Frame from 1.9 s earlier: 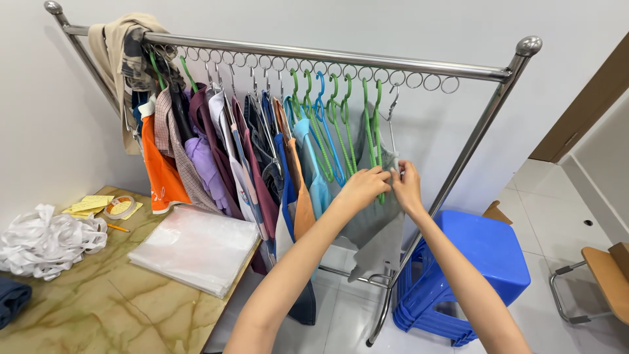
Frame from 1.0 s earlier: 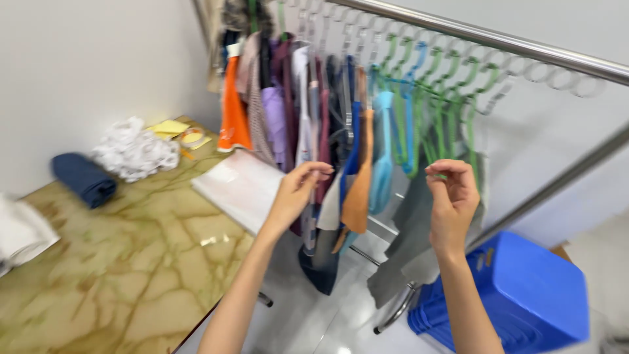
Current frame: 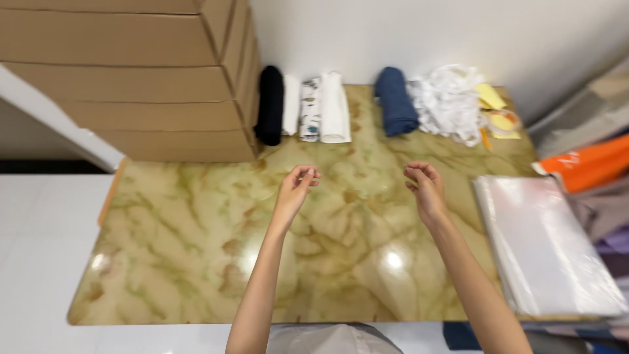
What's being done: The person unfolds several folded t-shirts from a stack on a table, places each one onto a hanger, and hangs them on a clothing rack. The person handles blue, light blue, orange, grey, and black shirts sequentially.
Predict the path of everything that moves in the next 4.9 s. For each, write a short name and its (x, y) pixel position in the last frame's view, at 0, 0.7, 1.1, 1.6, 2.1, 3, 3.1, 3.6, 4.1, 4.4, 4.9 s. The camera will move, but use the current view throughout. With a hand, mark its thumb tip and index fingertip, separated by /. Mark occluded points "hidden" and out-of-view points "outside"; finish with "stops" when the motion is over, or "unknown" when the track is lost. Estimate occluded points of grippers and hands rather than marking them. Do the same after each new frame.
black t-shirt: (269, 105) (269, 105) (270, 108) (351, 173) (523, 257) outside outside outside outside outside outside
left hand: (313, 172)/(318, 170) (263, 122)/(271, 145) (270, 135)/(272, 140) (354, 231)/(354, 232) (465, 269)/(430, 299) outside/(559, 324) outside/(558, 327) outside/(523, 318) (564, 351)/(548, 348) outside outside
right hand: (408, 172)/(410, 167) (372, 194)/(376, 191) (345, 183)/(347, 183) (365, 171)/(351, 177) (535, 251)/(507, 249) outside outside outside outside outside outside

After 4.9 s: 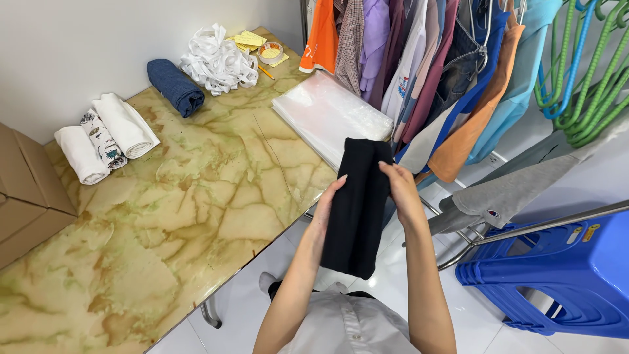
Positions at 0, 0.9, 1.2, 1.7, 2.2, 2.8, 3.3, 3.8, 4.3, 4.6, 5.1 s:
black t-shirt: (357, 207) (382, 216) (381, 213) (376, 200) (402, 207) (398, 192) (404, 203) (368, 188) (373, 187) (374, 185) (362, 192)
green plastic hanger: hidden hidden hidden hidden hidden (565, 38) (565, 38) (585, 7) outside (561, 52) (499, 138)
left hand: (350, 176)/(361, 183) (357, 184)/(353, 175) (383, 180)/(382, 177) (359, 166)/(369, 175) (411, 164)/(403, 164) (375, 146)/(384, 147) (374, 120)/(380, 125) (397, 117)/(403, 125) (389, 96)/(395, 105) (384, 103)/(389, 111) (387, 138)/(389, 144)
right hand: (378, 163)/(381, 167) (408, 165)/(410, 170) (404, 181)/(403, 151) (418, 154)/(421, 156) (393, 170)/(402, 168) (451, 162)/(462, 166) (483, 164)/(500, 165) (543, 76)/(575, 49) (554, 56)/(542, 74) (513, 116)/(509, 120) (504, 148)/(493, 144)

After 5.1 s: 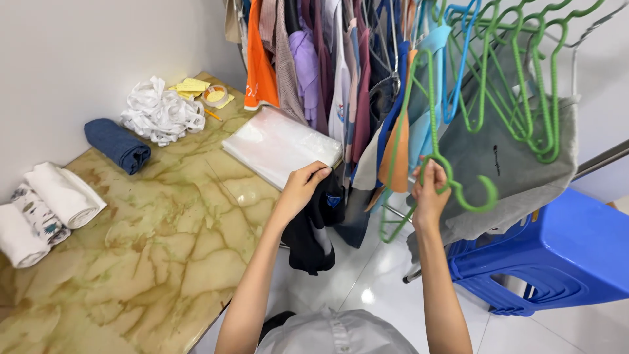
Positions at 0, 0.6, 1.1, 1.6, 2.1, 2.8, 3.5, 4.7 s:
black t-shirt: (314, 224) (303, 241) (323, 236) (333, 232) (326, 228) (334, 236) (345, 231) (486, 260)
green plastic hanger: (418, 157) (337, 200) (333, 187) (338, 179) (343, 182) (346, 184) (352, 185) (445, 190)
left hand: (328, 168)/(332, 173) (306, 172)/(313, 178) (297, 215)/(305, 206) (298, 228)/(286, 219) (273, 193)/(274, 193) (268, 193)/(265, 197) (302, 216)/(299, 205) (396, 162)/(403, 161)
right hand: (432, 161)/(423, 158) (342, 187)/(343, 204) (362, 172)/(366, 184) (361, 168)/(368, 183) (363, 188)/(369, 199) (368, 178)/(379, 190) (371, 158)/(370, 171) (498, 219)/(491, 205)

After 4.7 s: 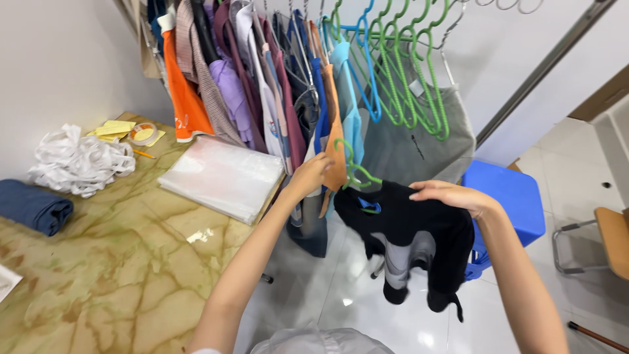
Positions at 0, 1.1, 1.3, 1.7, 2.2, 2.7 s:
black t-shirt: (413, 236) (336, 175) (336, 150) (341, 135) (343, 134) (321, 108)
green plastic hanger: (366, 183) (352, 73) (350, 39) (345, 29) (349, 31) (321, 18)
left hand: (327, 168)/(333, 166) (320, 134)/(306, 130) (329, 127)/(309, 122) (313, 127)/(309, 141) (314, 131)/(310, 140) (236, 151)/(241, 158)
right hand: (414, 198)/(409, 188) (351, 118)/(353, 110) (347, 90)/(350, 83) (343, 75)/(347, 69) (345, 101)/(352, 81) (264, 139)/(262, 114)

